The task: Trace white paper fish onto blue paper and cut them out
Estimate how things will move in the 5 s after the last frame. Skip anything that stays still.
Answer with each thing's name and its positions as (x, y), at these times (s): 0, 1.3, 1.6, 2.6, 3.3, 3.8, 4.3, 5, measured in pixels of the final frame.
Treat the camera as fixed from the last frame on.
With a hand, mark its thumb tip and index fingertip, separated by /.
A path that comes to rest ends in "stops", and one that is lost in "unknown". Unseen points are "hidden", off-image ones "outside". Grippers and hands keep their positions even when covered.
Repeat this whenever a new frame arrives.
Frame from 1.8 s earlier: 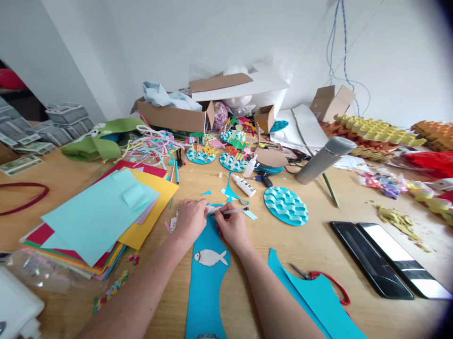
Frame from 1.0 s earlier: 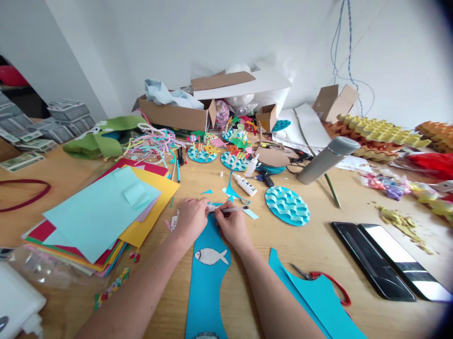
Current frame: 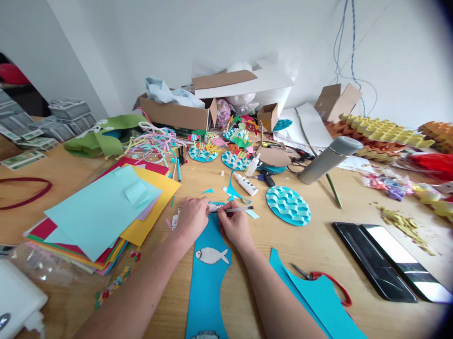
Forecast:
clear pen with black tip: (234, 209) (255, 212) (247, 215) (230, 214) (234, 213) (228, 214) stops
left hand: (207, 207)/(210, 203) (206, 208)/(211, 207) (209, 214)/(212, 215) (215, 221)/(221, 213) (208, 209)/(210, 206) stops
right hand: (219, 210)/(220, 213) (238, 199)/(238, 204) (236, 201)/(232, 199) (224, 207)/(219, 204) (230, 207)/(224, 203) (225, 208)/(219, 202) stops

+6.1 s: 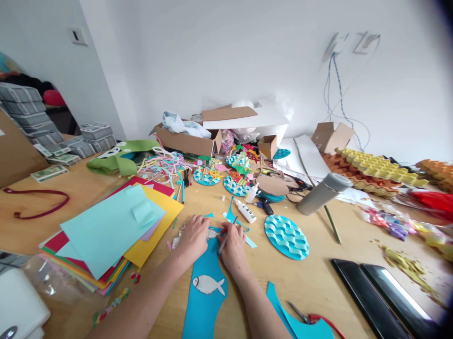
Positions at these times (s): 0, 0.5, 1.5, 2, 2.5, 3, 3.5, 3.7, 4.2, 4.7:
clear pen with black tip: (225, 238) (233, 236) (224, 243) (223, 243) (225, 242) (238, 240) stops
small white paper fish: (212, 234) (211, 239) (210, 239) (210, 239) (211, 240) (206, 203) (205, 197) (208, 196) (205, 198) (205, 198)
left hand: (203, 233)/(212, 225) (202, 228)/(210, 220) (200, 237)/(211, 226) (200, 237)/(208, 235) (201, 238)/(209, 235) (206, 199)/(203, 196) (206, 191)/(203, 186) (208, 207)/(207, 202) (200, 277)/(208, 282) (200, 285)/(202, 281)
right hand: (224, 236)/(220, 228) (228, 232)/(227, 225) (221, 238)/(217, 231) (221, 239)/(217, 232) (222, 239)/(218, 232) (231, 232)/(233, 228) (233, 231)/(234, 227) stops

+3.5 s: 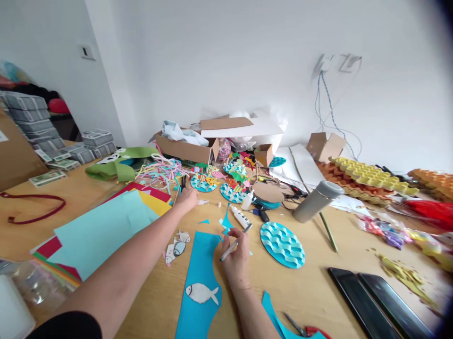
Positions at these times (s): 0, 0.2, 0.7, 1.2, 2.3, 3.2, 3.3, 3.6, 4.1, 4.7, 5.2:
clear pen with black tip: (234, 246) (235, 243) (236, 244) (235, 245) hidden (243, 241) (234, 247) (242, 271) (242, 295) outside outside
long blue paper strip with scalloped edge: (197, 305) (197, 305) (197, 305) (197, 305) (197, 305) (199, 315) (200, 312) (200, 299) (199, 268) stops
plain white paper fish with forked tail: (201, 294) (201, 294) (204, 293) (203, 294) (199, 203) stops
white paper fish with black-outlined fins: hidden hidden outside outside outside outside outside outside (191, 332) stops
left hand: (203, 197)/(200, 192) (204, 213)/(203, 208) (194, 285)/(202, 290) (193, 294)/(196, 290) (199, 203)/(197, 197) outside outside/(199, 335) outside/(200, 320) outside/(201, 282) outside outside

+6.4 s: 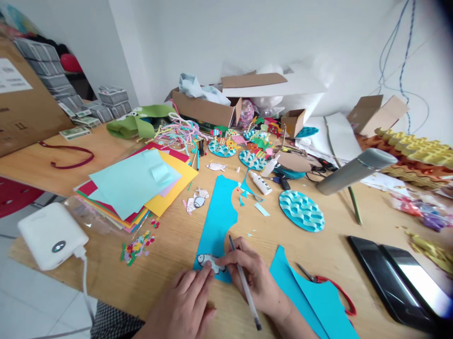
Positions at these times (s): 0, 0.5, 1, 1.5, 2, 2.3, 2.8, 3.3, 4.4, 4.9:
clear pen with black tip: (243, 282) (256, 268) (236, 232) (222, 238) (221, 240) (221, 239) (221, 239) (225, 237) (225, 236) (228, 234)
right hand: (230, 264)/(219, 266) (239, 251)/(233, 257) (219, 231)/(217, 244) (207, 234)/(213, 245) (207, 238)/(211, 248) (206, 239)/(210, 248) (208, 238)/(211, 248) (211, 238)/(215, 247) (213, 239)/(216, 247) (215, 239)/(219, 245)

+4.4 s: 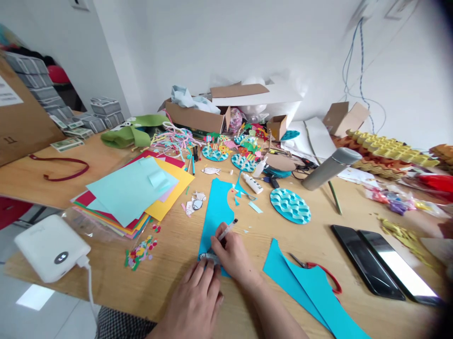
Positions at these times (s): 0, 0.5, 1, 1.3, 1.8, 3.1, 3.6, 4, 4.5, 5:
clear pen with black tip: (224, 234) (227, 232) (229, 233) (230, 233) (235, 239) (240, 242) (241, 241) (241, 242) (248, 254) (249, 255)
left hand: (222, 292)/(221, 268) (221, 292)/(220, 267) (220, 292)/(220, 267) (218, 291)/(220, 267) (221, 289)/(220, 268) (223, 289)/(222, 268) (221, 289)/(223, 267) (221, 288)/(222, 267) (219, 283)/(222, 262) (218, 281)/(222, 262)
right hand: (213, 238)/(216, 244) (215, 237)/(219, 242) (218, 236)/(221, 242) (218, 238)/(222, 243) (220, 240)/(224, 246) (227, 243)/(232, 249) (228, 243)/(233, 249) (228, 244)/(233, 250) (230, 252)/(233, 258) (232, 251)/(235, 259)

